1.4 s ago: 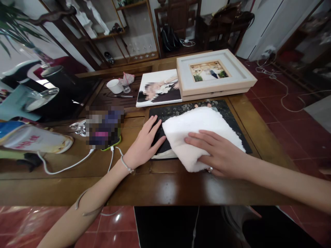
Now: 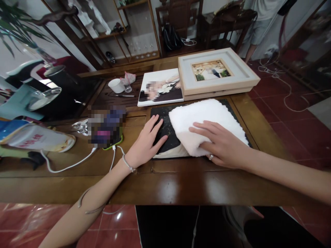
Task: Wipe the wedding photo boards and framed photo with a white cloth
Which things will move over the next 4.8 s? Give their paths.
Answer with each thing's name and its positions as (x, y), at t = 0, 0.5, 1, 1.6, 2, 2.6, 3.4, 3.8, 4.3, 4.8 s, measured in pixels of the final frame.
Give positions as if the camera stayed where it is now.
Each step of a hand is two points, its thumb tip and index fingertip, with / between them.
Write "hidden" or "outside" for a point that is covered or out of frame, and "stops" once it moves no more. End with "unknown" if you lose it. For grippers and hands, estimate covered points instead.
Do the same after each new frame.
white cloth: (207, 126) (205, 131) (214, 134) (225, 109) (216, 151) (226, 112) (231, 106) (231, 151) (214, 107) (211, 157)
right hand: (207, 150)/(196, 147) (213, 152)/(199, 151) (214, 159)/(206, 158) (221, 126)/(214, 124) (218, 176)/(214, 179) (225, 131)/(220, 131) (232, 121)/(226, 122) (232, 177)/(235, 185) (212, 125)/(203, 121) (208, 180)/(210, 182)

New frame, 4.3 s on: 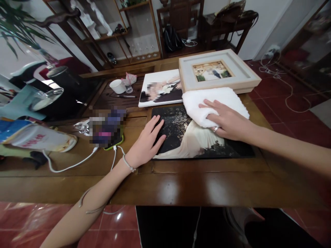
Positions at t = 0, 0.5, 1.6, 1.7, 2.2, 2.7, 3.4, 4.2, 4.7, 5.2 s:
white cloth: (215, 107) (211, 158) (211, 126) (210, 114) (208, 154) (201, 118) (203, 147) (198, 137) (200, 152) (204, 115)
right hand: (212, 126)/(203, 122) (208, 181)/(211, 183) (209, 147)/(201, 143) (207, 133)/(198, 127) (196, 176)/(201, 176) (197, 137)/(189, 130) (197, 171)/(195, 167) (197, 161)/(189, 155) (191, 175)/(194, 174) (200, 135)/(191, 128)

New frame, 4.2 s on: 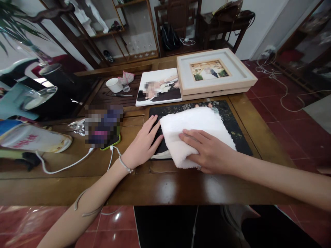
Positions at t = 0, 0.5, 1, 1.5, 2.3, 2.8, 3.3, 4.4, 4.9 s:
white cloth: (195, 136) (197, 151) (201, 114) (202, 153) (178, 110) (191, 109) (214, 107) (220, 108) (229, 138)
right hand: (195, 160)/(187, 154) (188, 173)/(192, 173) (197, 134)/(188, 127) (193, 176)/(194, 175) (172, 123)/(165, 120) (189, 123)/(184, 122) (210, 118)/(208, 120) (215, 123)/(208, 120) (227, 162)/(227, 168)

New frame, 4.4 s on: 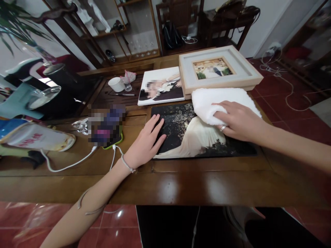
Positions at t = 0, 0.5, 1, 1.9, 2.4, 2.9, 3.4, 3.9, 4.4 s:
white cloth: (224, 107) (233, 138) (216, 113) (206, 125) (203, 148) (201, 125) (202, 125) (207, 118) (201, 134)
right hand: (219, 123)/(211, 120) (231, 163)/(232, 169) (211, 131)/(205, 128) (203, 148)/(194, 144) (200, 170)/(199, 171) (198, 148)/(190, 143) (198, 147)/(189, 142) (203, 139)/(195, 134) (199, 157)/(190, 152)

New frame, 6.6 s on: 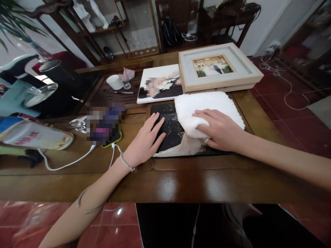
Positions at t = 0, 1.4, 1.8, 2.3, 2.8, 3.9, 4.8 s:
white cloth: (208, 114) (208, 135) (205, 133) (206, 138) (214, 117) (212, 126) (188, 131)
left hand: (164, 135)/(166, 119) (164, 135)/(166, 119) (164, 135)/(166, 119) (164, 135)/(166, 119) (164, 135)/(165, 119) (165, 134)/(167, 118) (154, 122)/(158, 110)
right hand: (204, 134)/(196, 129) (206, 161)/(198, 157) (205, 157)/(198, 154) (202, 163)/(198, 161) (211, 136)/(203, 132) (206, 148)/(197, 143) (180, 156)/(172, 152)

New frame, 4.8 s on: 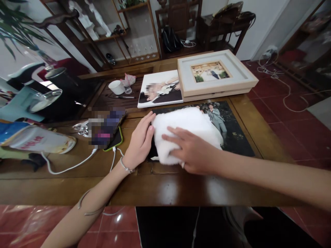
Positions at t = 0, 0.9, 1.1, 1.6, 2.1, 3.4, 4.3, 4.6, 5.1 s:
white cloth: (186, 134) (201, 125) (180, 113) (239, 116) (202, 113) (236, 120) (246, 113) (249, 111) (222, 124)
dark wedding photo board with white back: (199, 130) (199, 130) (199, 130) (199, 130) (199, 130) (192, 142) (185, 137) (184, 149) (189, 139)
left hand: (153, 126)/(157, 115) (163, 137)/(165, 122) (164, 137)/(166, 124) (163, 136)/(164, 122) (162, 133)/(163, 120) (126, 141)/(137, 124) (142, 141)/(152, 139) (146, 139)/(150, 136) (160, 134)/(157, 130)
right hand: (179, 159)/(171, 155) (193, 146)/(186, 141) (170, 124)/(164, 122) (239, 133)/(237, 137) (195, 131)/(186, 124) (235, 151)/(225, 151) unknown

